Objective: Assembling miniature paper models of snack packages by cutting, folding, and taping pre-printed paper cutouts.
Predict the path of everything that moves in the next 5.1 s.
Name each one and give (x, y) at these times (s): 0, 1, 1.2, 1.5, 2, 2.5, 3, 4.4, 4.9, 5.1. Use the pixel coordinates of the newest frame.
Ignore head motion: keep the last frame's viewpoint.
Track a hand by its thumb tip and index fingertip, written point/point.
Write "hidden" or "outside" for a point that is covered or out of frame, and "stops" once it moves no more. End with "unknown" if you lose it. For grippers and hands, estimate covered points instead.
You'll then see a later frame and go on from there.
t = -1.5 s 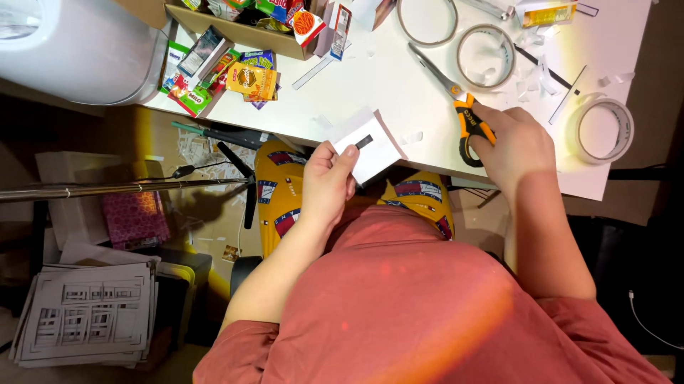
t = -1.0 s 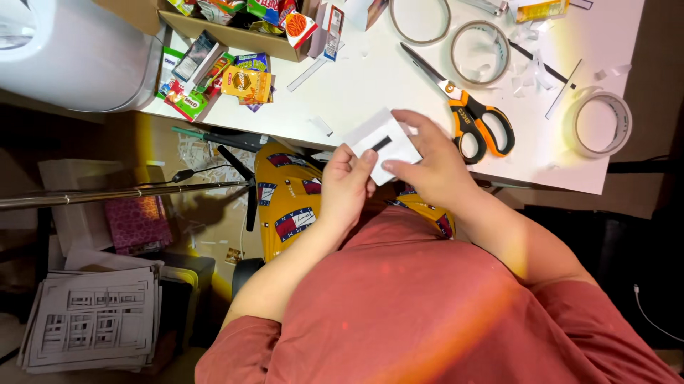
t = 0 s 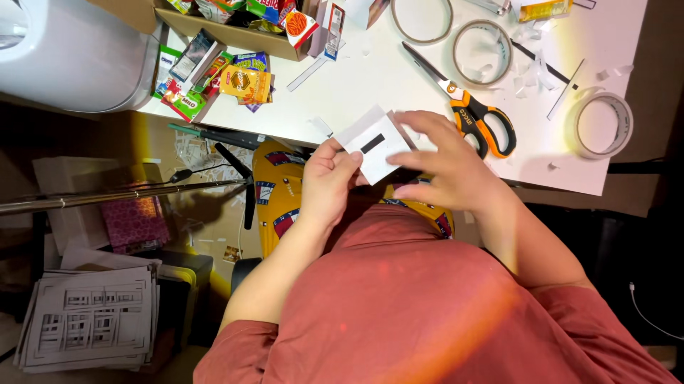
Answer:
red and black paper snack package cutout: (375, 144) (393, 155) (392, 156) (391, 157) (386, 140) (388, 149) (389, 149) (380, 149) (365, 154) (372, 162)
left hand: (356, 155)/(357, 144) (374, 159)/(375, 152) (372, 161)/(372, 154) (381, 162)/(378, 157) (368, 159)/(369, 146) (373, 160)/(376, 167) (377, 166)/(375, 186) (373, 179)/(378, 173) (340, 160)/(346, 166) (344, 163)/(347, 170)
right hand: (390, 191)/(387, 159) (399, 163)/(395, 159) (397, 164)/(394, 161) (391, 169)/(384, 166) (395, 161)/(399, 153) (393, 174)/(390, 169) (401, 165)/(395, 166) (388, 164)/(386, 168) (450, 140)/(444, 143) (442, 140)/(436, 154)

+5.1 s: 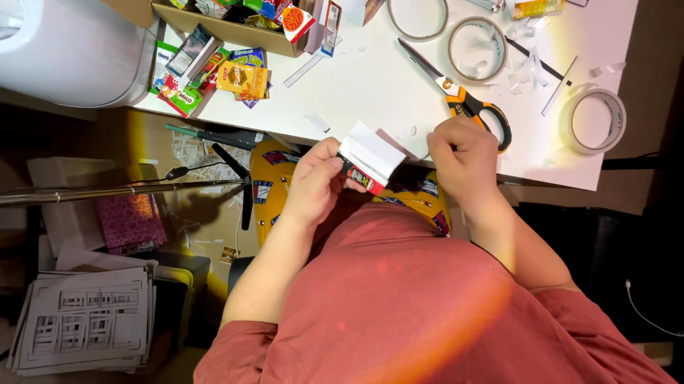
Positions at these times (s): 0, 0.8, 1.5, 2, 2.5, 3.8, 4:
red and black paper snack package cutout: (369, 158) (388, 157) (393, 164) (397, 158) (402, 153) (401, 148) (401, 147)
left hand: (341, 158)/(344, 166) (367, 169)/(367, 144) (380, 180)/(379, 148) (386, 175)/(385, 145) (394, 171)/(392, 139) stops
right hand: (438, 136)/(432, 150) (403, 155)/(409, 146) (406, 157)/(405, 150) (405, 149)/(404, 140) (422, 138)/(414, 129) (412, 139)/(407, 127) (407, 140)/(412, 120)

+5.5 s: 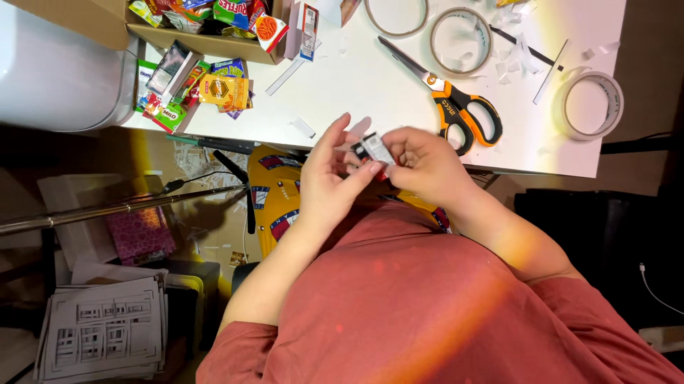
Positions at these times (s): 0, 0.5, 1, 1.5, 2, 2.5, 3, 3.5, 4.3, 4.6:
red and black paper snack package cutout: (373, 153) (369, 153) (366, 152) (361, 159) (354, 153) (353, 156) (362, 167) (370, 166) (372, 177) (379, 174)
left hand: (379, 164)/(345, 117) (344, 150)/(354, 152) (347, 154)/(343, 150) (339, 152)/(334, 136) (357, 165)/(356, 130) (359, 164)/(359, 136) (369, 176)/(372, 156) (349, 166)/(343, 182) (354, 169)/(358, 184) (360, 171)/(363, 184)
right hand: (383, 172)/(376, 146) (388, 149)/(393, 134) (380, 150)/(389, 138) (370, 168)/(374, 163) (357, 173)/(355, 152) (362, 171)/(363, 156) (356, 186)/(362, 163) (373, 171)/(373, 154) (371, 191)/(377, 182) (378, 188)/(405, 143)

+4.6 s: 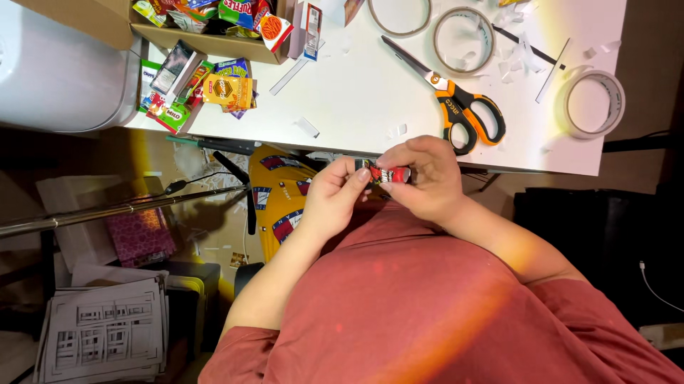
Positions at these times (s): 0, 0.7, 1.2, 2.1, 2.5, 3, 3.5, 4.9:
red and black paper snack package cutout: (383, 173) (390, 164) (379, 169) (382, 185) (369, 184) (339, 173) (306, 174) (336, 178)
small paper strip with tape: (308, 127) (308, 127) (308, 127) (308, 127) (308, 127) (308, 127) (325, 154) (369, 163)
left hand: (364, 170)/(367, 183) (374, 175)/(376, 181) (357, 167)/(360, 184) (372, 198)/(378, 160) (370, 198)/(384, 179) (352, 182)/(354, 166) (330, 165)/(322, 160) (361, 174)/(361, 171)
right hand: (382, 187)/(409, 142) (388, 171)/(390, 139) (382, 206)/(409, 113) (370, 191)/(380, 155) (385, 194)/(383, 153) (343, 140)/(342, 131) (332, 149)/(332, 147) (380, 152)/(377, 157)

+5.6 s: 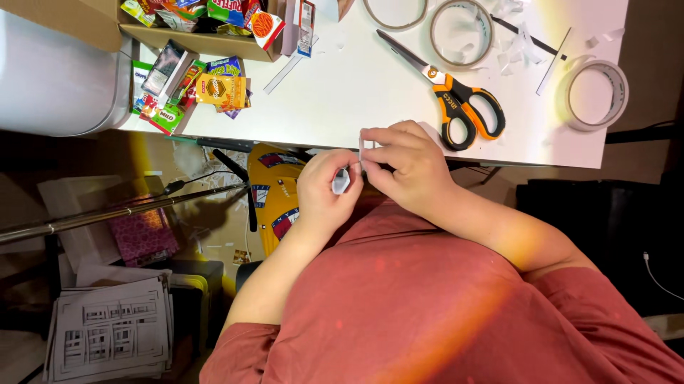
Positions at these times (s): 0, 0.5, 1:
right hand: (369, 154)/(363, 155) (372, 155)/(367, 162) (392, 136)/(388, 143)

